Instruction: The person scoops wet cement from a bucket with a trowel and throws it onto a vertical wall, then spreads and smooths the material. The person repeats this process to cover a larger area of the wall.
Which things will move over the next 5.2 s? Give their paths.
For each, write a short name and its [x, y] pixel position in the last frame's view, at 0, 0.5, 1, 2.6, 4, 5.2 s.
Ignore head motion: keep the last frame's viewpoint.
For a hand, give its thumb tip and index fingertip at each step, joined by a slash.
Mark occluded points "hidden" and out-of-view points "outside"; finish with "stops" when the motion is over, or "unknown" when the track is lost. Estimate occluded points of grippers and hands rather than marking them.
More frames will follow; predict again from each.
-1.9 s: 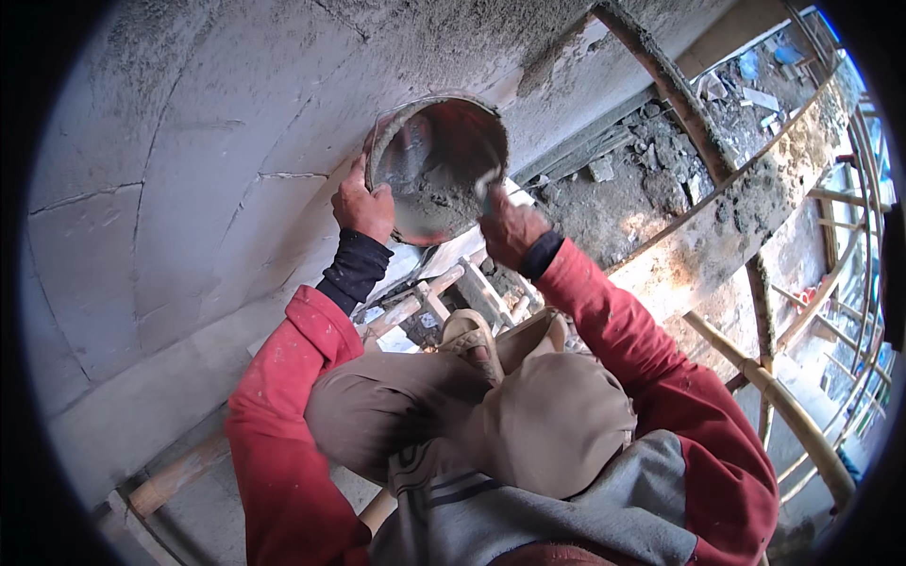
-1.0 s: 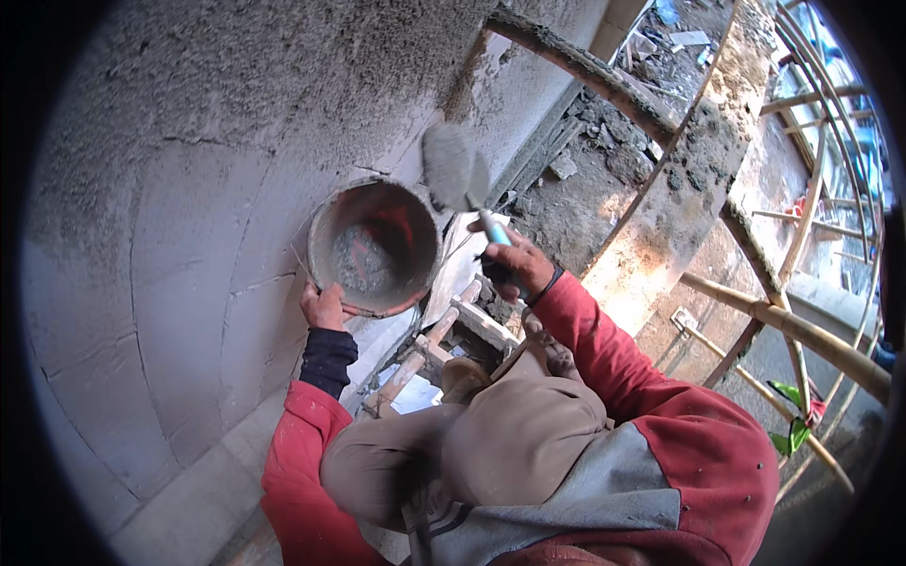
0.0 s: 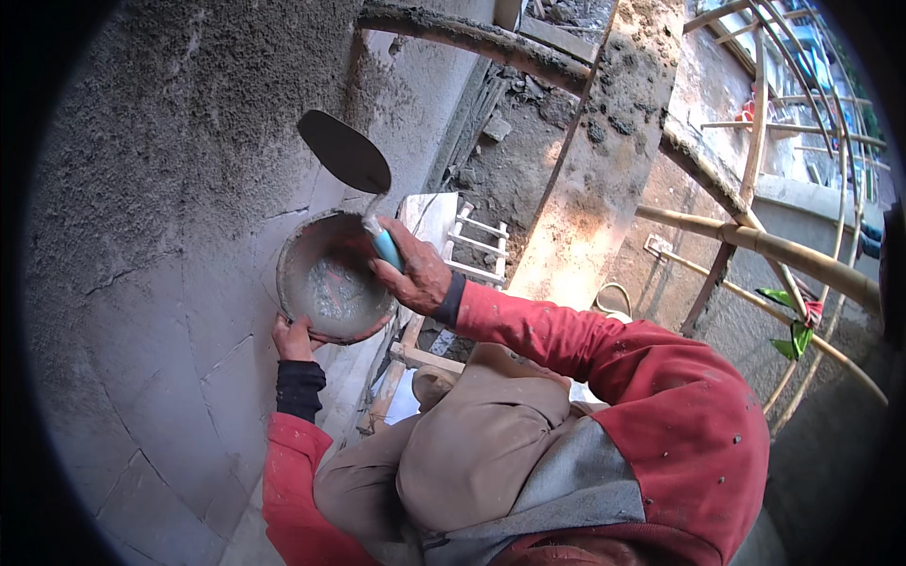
steel trowel with light blue handle: [361, 177] [390, 194] [305, 223] [287, 305] [763, 453] hidden
cement-stained red bucket: [337, 277] [502, 169] hidden hidden [546, 118] [546, 118]
left hand: [307, 318]/[298, 302] [448, 230]/[431, 205] [278, 313]/[267, 289] [371, 391]/[357, 379] unknown
right hand: [378, 263]/[378, 215] [414, 300]/[414, 247] [359, 314]/[346, 263] [316, 311]/[306, 308] [732, 504]/[743, 482] unknown

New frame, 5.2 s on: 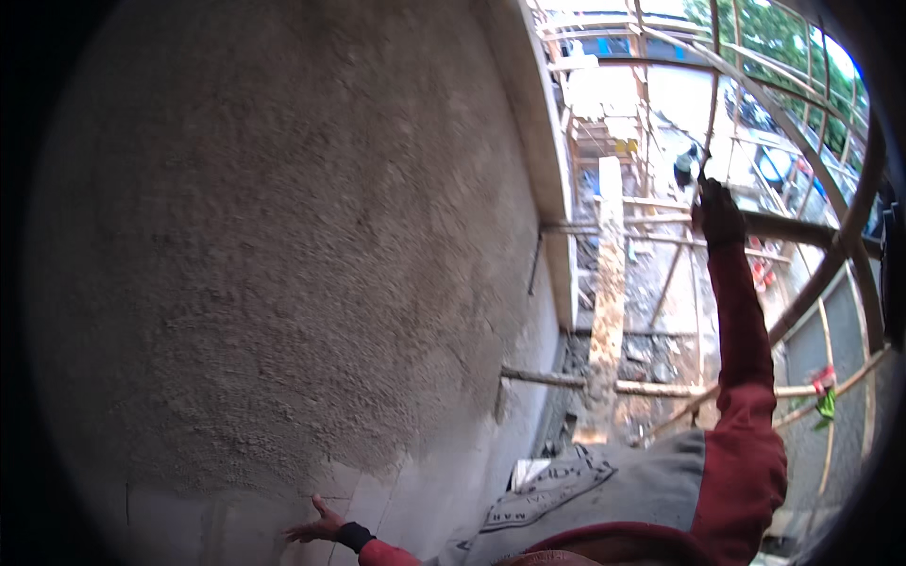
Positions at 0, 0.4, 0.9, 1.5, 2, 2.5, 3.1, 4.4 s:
steel trowel with light blue handle: [705, 153] [719, 129] hidden hidden [694, 126] [715, 125] [747, 438] [614, 503]
left hand: [311, 496]/[287, 533] [308, 482]/[279, 520] [323, 486]/[293, 523] [479, 441]/[473, 434] [572, 336]/[574, 328] [675, 325]/[688, 321] [727, 330]/[736, 309] [646, 393]/[656, 392]
right hand: [694, 202]/[696, 184] [727, 160]/[721, 144] [734, 165]/[729, 154] [728, 173]/[725, 160] [713, 167]/[713, 156] [724, 165]/[725, 164] [718, 416]/[719, 425] [614, 484]/[612, 485]

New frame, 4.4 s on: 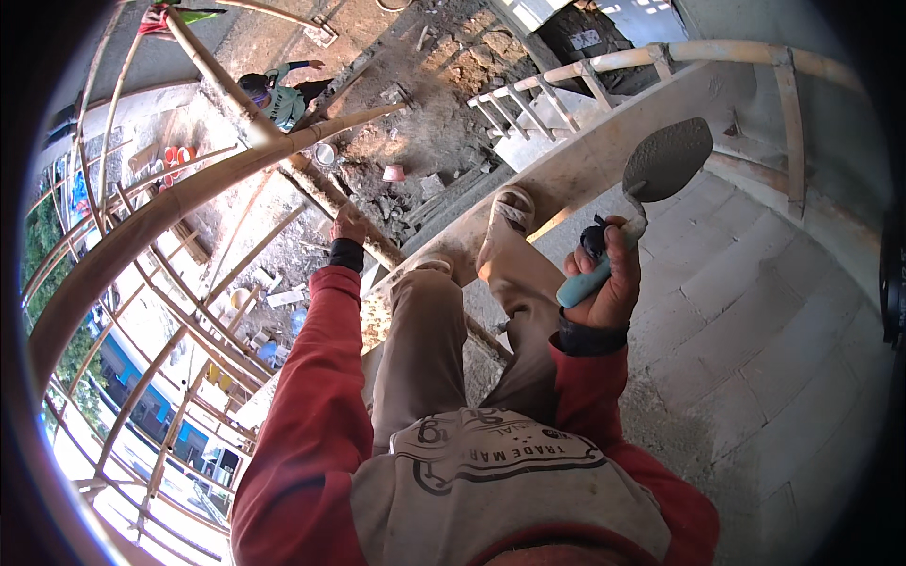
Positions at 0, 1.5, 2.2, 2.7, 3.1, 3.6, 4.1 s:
steel trowel with light blue handle: [651, 184] [676, 289] [683, 294] [685, 289] [692, 308] [697, 321] [684, 319]
left hand: [365, 218]/[349, 202] [417, 162]/[414, 157] [435, 146]/[429, 139] [465, 138]/[443, 125] [498, 160]/[478, 141] [519, 176]/[512, 178] [488, 138]/[482, 149]
right hand: [614, 231]/[612, 222] [656, 348]/[651, 324] [664, 350]/[660, 332] [670, 346]/[668, 327] [674, 356]/[674, 336] [678, 367]/[678, 350] [659, 370]/[657, 348]

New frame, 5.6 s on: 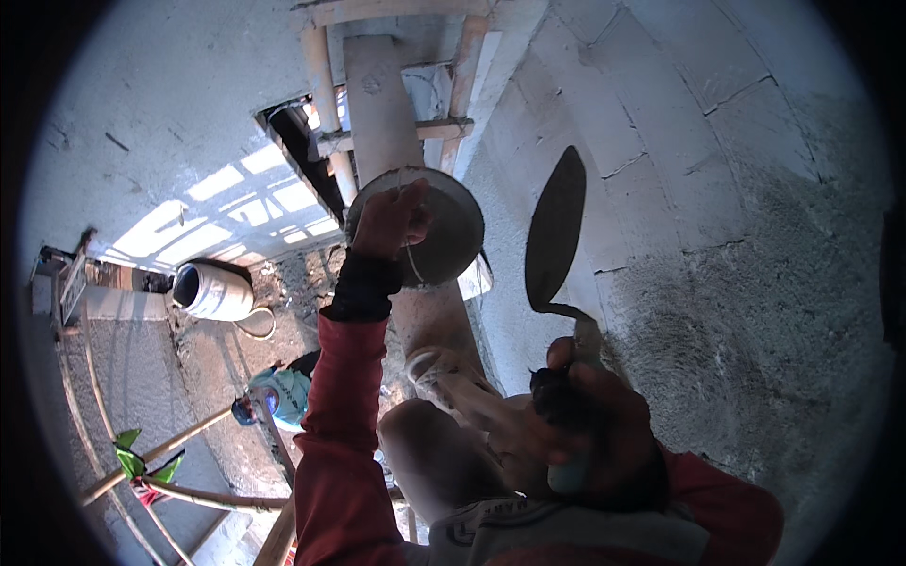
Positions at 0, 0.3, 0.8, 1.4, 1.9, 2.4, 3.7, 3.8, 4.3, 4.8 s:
steel trowel with light blue handle: [551, 272] [542, 245] [503, 198] [482, 170] [468, 241] [450, 114] [407, 117] [411, 119] [636, 11] [404, 131]
cement-coated bucket with wire handle: [420, 228] [428, 203] [409, 120] [397, 122] stops
left hand: [423, 184]/[422, 213] [424, 151]/[417, 181] [422, 73]/[412, 93] [370, 29]/[361, 2] [369, 34]/[368, 21] [372, 42]/[367, 30] [393, 13]/[375, 16] [383, 10]/[362, 16] [394, 17]/[378, 21] [394, 5]/[367, 16]
right hand: [587, 368]/[559, 359] [561, 337]/[537, 330] [517, 285]/[494, 264] [463, 224]/[458, 230] [429, 286]/[435, 287] [473, 139]/[482, 130] [445, 141]/[445, 123] [449, 143]/[448, 132] [653, 29]/[651, 32] [424, 140]/[421, 135]

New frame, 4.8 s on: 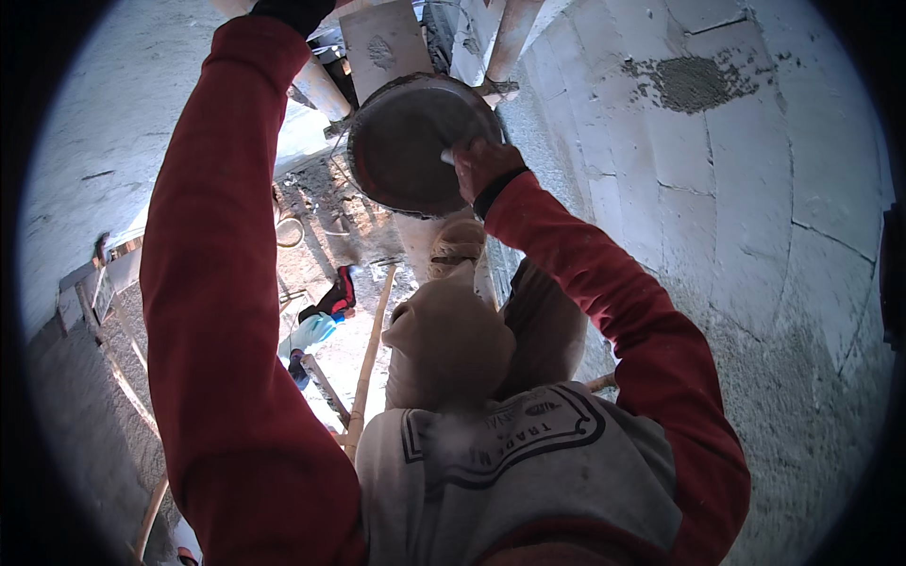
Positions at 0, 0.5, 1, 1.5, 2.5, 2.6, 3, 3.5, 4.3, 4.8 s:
steel trowel with light blue handle: [436, 150] [457, 160] [739, 107] [440, 154] [666, 59] [616, 72] [440, 154] [588, 141] [465, 122] [435, 152]
right hand: [463, 167]/[458, 155] [504, 200]/[505, 177] [758, 164]/[757, 153] [462, 170]/[461, 159] [751, 104]/[743, 90] [683, 114]/[679, 96] [467, 169]/[465, 157] [629, 173]/[615, 168] [497, 140]/[493, 131] [488, 185]/[491, 157]

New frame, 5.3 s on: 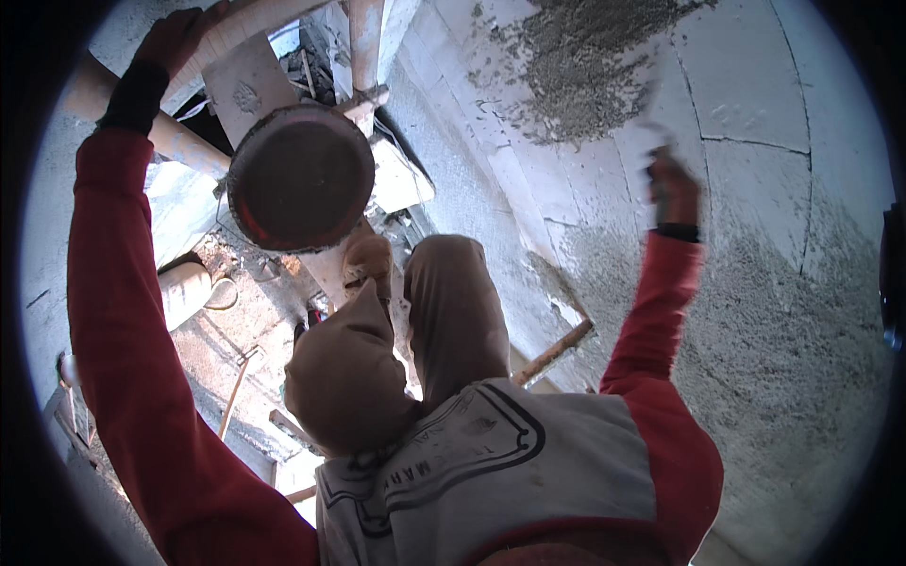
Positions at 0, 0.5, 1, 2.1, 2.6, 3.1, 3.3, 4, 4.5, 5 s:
steel trowel with light blue handle: [648, 116] [341, 139] [313, 180] [316, 153] [316, 172] [561, 21] outside [319, 181] [420, 142] [448, 49]
left hand: [218, 12]/[201, 25] [220, 8]/[190, 39] [212, 19]/[197, 31] outside/[204, 24] [223, 8]/[198, 29] [216, 16]/[202, 23] [200, 30]/[201, 23] [223, 11]/[201, 26] [201, 21]/[190, 25] [213, 9]/[186, 37]
right hand: [651, 158]/[642, 153] [389, 149]/[371, 140] [363, 204]/[359, 182] [337, 171]/[333, 166] [372, 195]/[373, 167] [579, 48]/[574, 51] [623, 27]/[623, 23] [368, 190]/[368, 175] [462, 156]/[453, 157] [512, 89]/[514, 68]

